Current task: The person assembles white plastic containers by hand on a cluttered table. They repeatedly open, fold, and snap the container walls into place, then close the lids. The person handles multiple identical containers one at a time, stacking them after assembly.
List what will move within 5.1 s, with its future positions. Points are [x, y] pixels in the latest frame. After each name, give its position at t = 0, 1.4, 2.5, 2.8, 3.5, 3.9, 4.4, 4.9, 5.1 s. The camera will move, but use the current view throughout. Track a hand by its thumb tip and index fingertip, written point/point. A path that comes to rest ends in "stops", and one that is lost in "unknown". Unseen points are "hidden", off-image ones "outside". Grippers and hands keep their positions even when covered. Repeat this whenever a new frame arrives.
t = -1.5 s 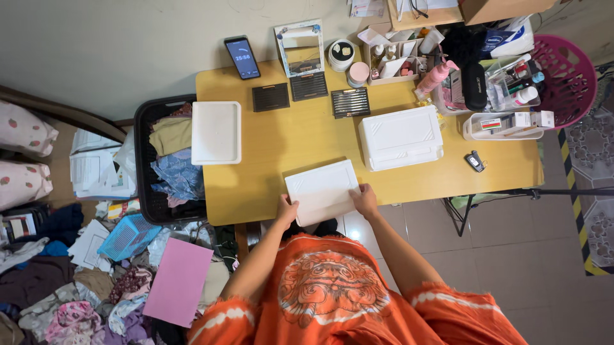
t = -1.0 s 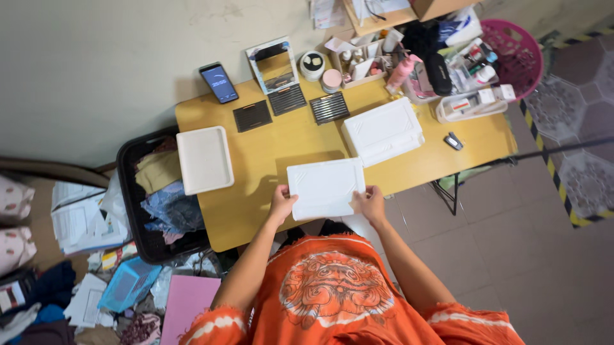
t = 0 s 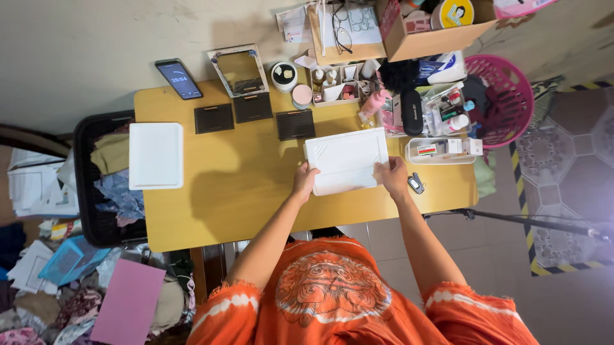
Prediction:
white folding plastic container: [347, 162] [330, 170] [324, 162] stops
dark ribbed panel with copper handle: [214, 118] [214, 118] [214, 118] [204, 131] [232, 152] [254, 149] [252, 151] [257, 130] [257, 130]
left hand: [318, 170]/[319, 164] [269, 173]/[260, 166] [180, 144]/[171, 139] [180, 142]/[172, 135] [209, 165]/[201, 155] [233, 161]/[222, 147] [230, 165]/[219, 152] [228, 163]/[218, 148] [240, 159]/[233, 143]
right hand: [378, 164]/[385, 161] [324, 160]/[346, 141] [194, 147]/[208, 134] [193, 145]/[207, 131] [217, 160]/[229, 148] [240, 156]/[253, 145] [242, 159]/[253, 146] [242, 174]/[258, 162] [253, 173]/[269, 160]

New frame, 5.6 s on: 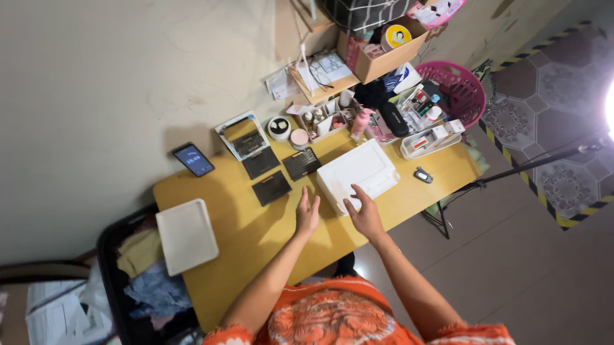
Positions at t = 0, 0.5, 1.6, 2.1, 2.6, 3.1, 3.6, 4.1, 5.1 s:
white folding plastic container: [359, 175] [362, 171] [372, 170] [355, 175] [289, 231] [279, 258] [280, 257] [279, 251] [273, 255]
left hand: [318, 196]/[304, 186] [343, 186]/[326, 184] [355, 197]/[352, 191] [339, 210]/[324, 196] [268, 265]/[260, 246] [261, 285]/[258, 273] [265, 283]/[257, 271] [261, 275]/[258, 271] [237, 251]/[235, 246]
right hand: [345, 201]/[353, 184] [396, 166]/[407, 152] [399, 163]/[402, 156] [388, 166]/[388, 157] [323, 227]/[326, 216] [307, 254]/[311, 244] [307, 253]/[309, 245] [305, 247]/[310, 237] [290, 221]/[295, 204]

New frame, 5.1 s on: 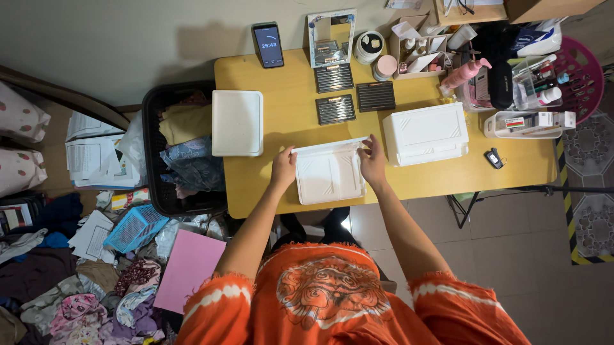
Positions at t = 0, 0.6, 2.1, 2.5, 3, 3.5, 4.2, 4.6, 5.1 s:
white folding plastic container: [329, 173] [331, 170] [336, 177] [338, 178] [344, 179] stops
left hand: [295, 153]/[294, 148] [294, 152]/[290, 146] [304, 175]/[309, 177] [302, 175]/[309, 172] [306, 175]/[306, 164] [308, 176]/[310, 165] [305, 178]/[310, 170] [305, 177]/[311, 170] [308, 181]/[306, 166]
right hand: [360, 149]/[372, 135] [359, 155]/[374, 134] [337, 188]/[344, 178] [318, 187]/[321, 180] [319, 184]/[315, 175] [316, 188]/[310, 173] [314, 187]/[307, 172] [314, 190]/[307, 172] [318, 188]/[315, 179]

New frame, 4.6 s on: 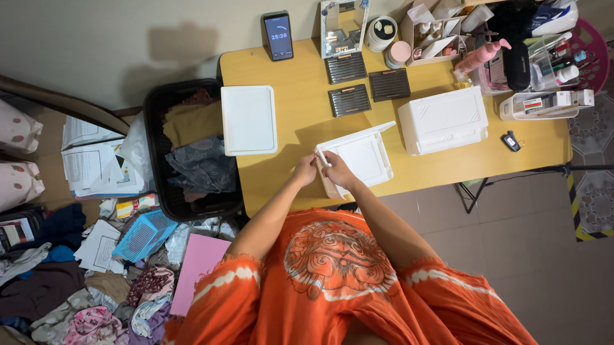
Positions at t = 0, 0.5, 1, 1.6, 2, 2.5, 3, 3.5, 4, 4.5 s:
white folding plastic container: [355, 161] [356, 163] [360, 168] [369, 169] [366, 170] [364, 171] [362, 170] [364, 168] [369, 166] [369, 167]
left hand: [314, 161]/[320, 154] [319, 164]/[316, 149] [336, 157]/[338, 144] [339, 152]/[348, 143] [340, 151]/[346, 144] [339, 150]/[343, 144] [340, 150]/[341, 147] [351, 145]/[356, 135] [359, 145]/[363, 136] [356, 148]/[361, 138]
right hand: [325, 172]/[317, 156] [330, 169]/[326, 161] [359, 155]/[355, 153] [378, 149]/[370, 145] [374, 151]/[367, 147] [373, 151]/[367, 145] [367, 154]/[360, 148] [361, 150]/[361, 147] [366, 150]/[375, 153] [364, 150]/[369, 147]

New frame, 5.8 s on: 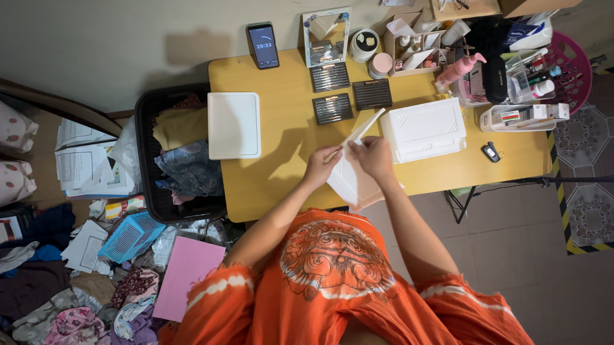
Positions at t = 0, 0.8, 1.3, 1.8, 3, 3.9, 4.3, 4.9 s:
white folding plastic container: [360, 167] [360, 169] [356, 169] [348, 169] [340, 169] stops
left hand: [340, 154]/[340, 148] [329, 154]/[328, 151] [327, 152]/[327, 149] [313, 148]/[316, 150] [314, 170]/[318, 153] [315, 172]/[320, 153] [314, 173]/[319, 154] [313, 169]/[312, 154]
right hand: [351, 142]/[356, 151] [365, 153]/[355, 154] [362, 153]/[353, 154] [334, 164]/[335, 163] [353, 180]/[358, 175] [341, 187]/[346, 164] [341, 185]/[343, 164] [345, 164]/[341, 154]

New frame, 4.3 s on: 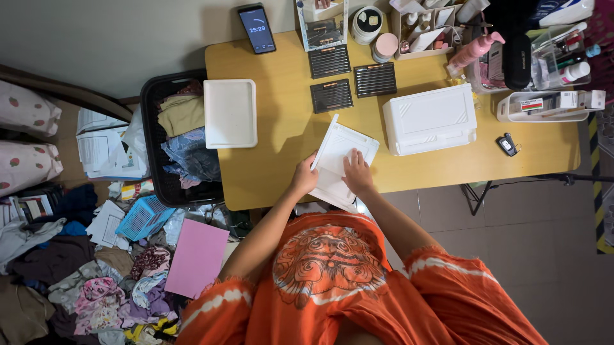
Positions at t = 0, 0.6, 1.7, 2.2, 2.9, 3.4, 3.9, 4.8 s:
left hand: [313, 169]/[319, 150] [312, 166]/[312, 150] [310, 157]/[315, 138] [319, 157]/[314, 141] [322, 151]/[311, 126] [327, 149]/[317, 126] stops
right hand: [344, 179]/[346, 158] [346, 161]/[343, 150] [340, 153]/[338, 143] [337, 161]/[333, 145] [351, 153]/[389, 146] [344, 145]/[346, 150] [343, 148]/[348, 150] [346, 139]/[346, 142]

